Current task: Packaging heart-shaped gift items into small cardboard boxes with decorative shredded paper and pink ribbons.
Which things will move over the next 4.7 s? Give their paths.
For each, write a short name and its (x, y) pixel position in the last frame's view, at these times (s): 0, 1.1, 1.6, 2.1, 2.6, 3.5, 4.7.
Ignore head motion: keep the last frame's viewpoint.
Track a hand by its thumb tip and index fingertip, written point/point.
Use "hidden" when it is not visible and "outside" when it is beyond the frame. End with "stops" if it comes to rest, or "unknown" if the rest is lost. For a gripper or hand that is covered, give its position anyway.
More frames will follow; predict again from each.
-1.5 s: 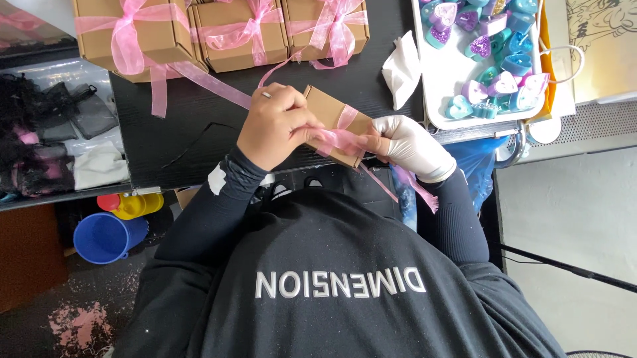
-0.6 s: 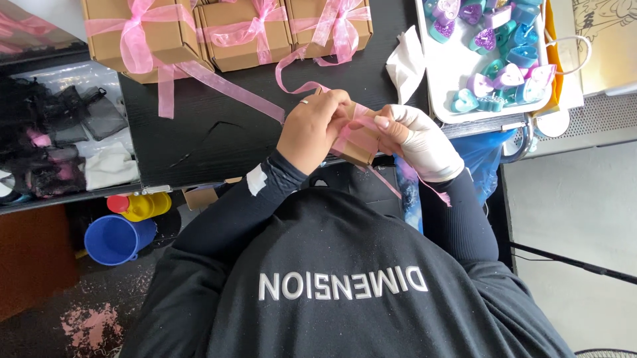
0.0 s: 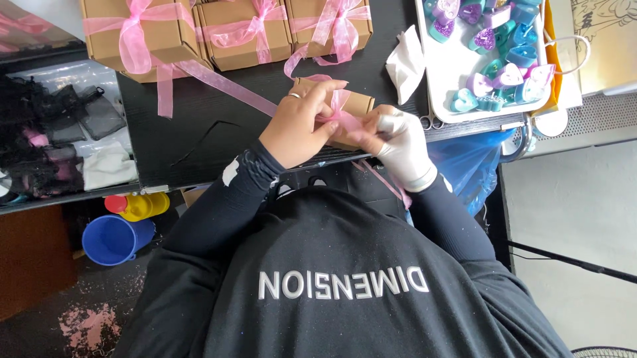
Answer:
small brown cardboard box: (334, 113) (343, 116) (349, 115) (335, 107) (348, 132) (341, 137) (343, 133)
sheer pink ribbon: (338, 116) (349, 125) (353, 132) (358, 143) (350, 145) (336, 144) (337, 142)
left hand: (338, 124)/(344, 84) (343, 124)/(350, 91) (351, 127)/(355, 96) (334, 114)/(345, 89) (350, 167)/(377, 125) (319, 154)/(303, 159) (305, 148)/(294, 155)
right hand: (354, 139)/(365, 140) (362, 163)/(357, 150) (375, 184)/(366, 167) (387, 200)/(388, 209) (378, 159)/(396, 129) (359, 150)/(372, 160) (359, 149)/(370, 145)

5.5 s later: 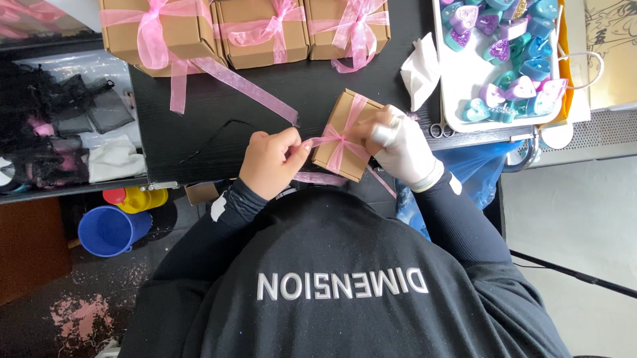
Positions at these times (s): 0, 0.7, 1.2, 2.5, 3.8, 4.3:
sheer pink ribbon: (340, 139) (337, 144) (354, 138) (364, 150) (361, 149) (354, 148)
left hand: (310, 145)/(294, 155) (323, 148)/(326, 148) (344, 144)/(359, 137) (358, 152)/(367, 128) (356, 141)/(361, 139) (359, 148)/(358, 124)
right hand: (368, 141)/(357, 134) (367, 154)/(345, 145) (372, 148)/(362, 149) (405, 120)/(389, 145) (372, 152)/(393, 141) (361, 153)/(379, 127)

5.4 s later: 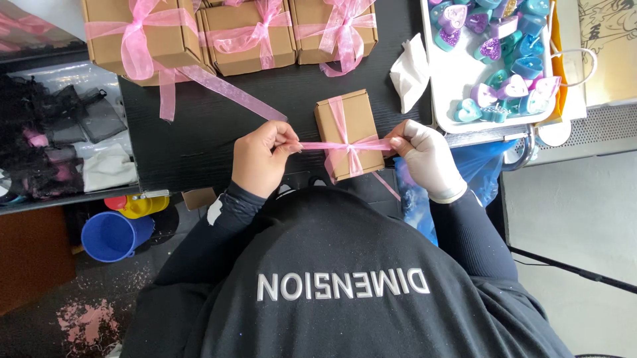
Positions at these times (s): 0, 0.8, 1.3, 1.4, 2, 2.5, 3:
small brown cardboard box: (349, 135) (354, 138) (354, 136) (355, 137) (335, 135) (290, 104) (226, 20)
sheer pink ribbon: (350, 147) (354, 152) (354, 148) (354, 149) (342, 151) (305, 108) (237, 15)
left hand: (295, 142)/(292, 137) (302, 148)/(298, 138) (303, 149)/(298, 140) (305, 150)/(299, 139) (280, 162)/(271, 144) (232, 168)/(226, 159) (220, 168)/(209, 151)
right hand: (391, 138)/(388, 142) (389, 148)/(390, 147) (402, 135)/(400, 144) (402, 134)/(398, 143) (339, 178)/(347, 105) (315, 124)/(308, 68) (279, 38)/outside

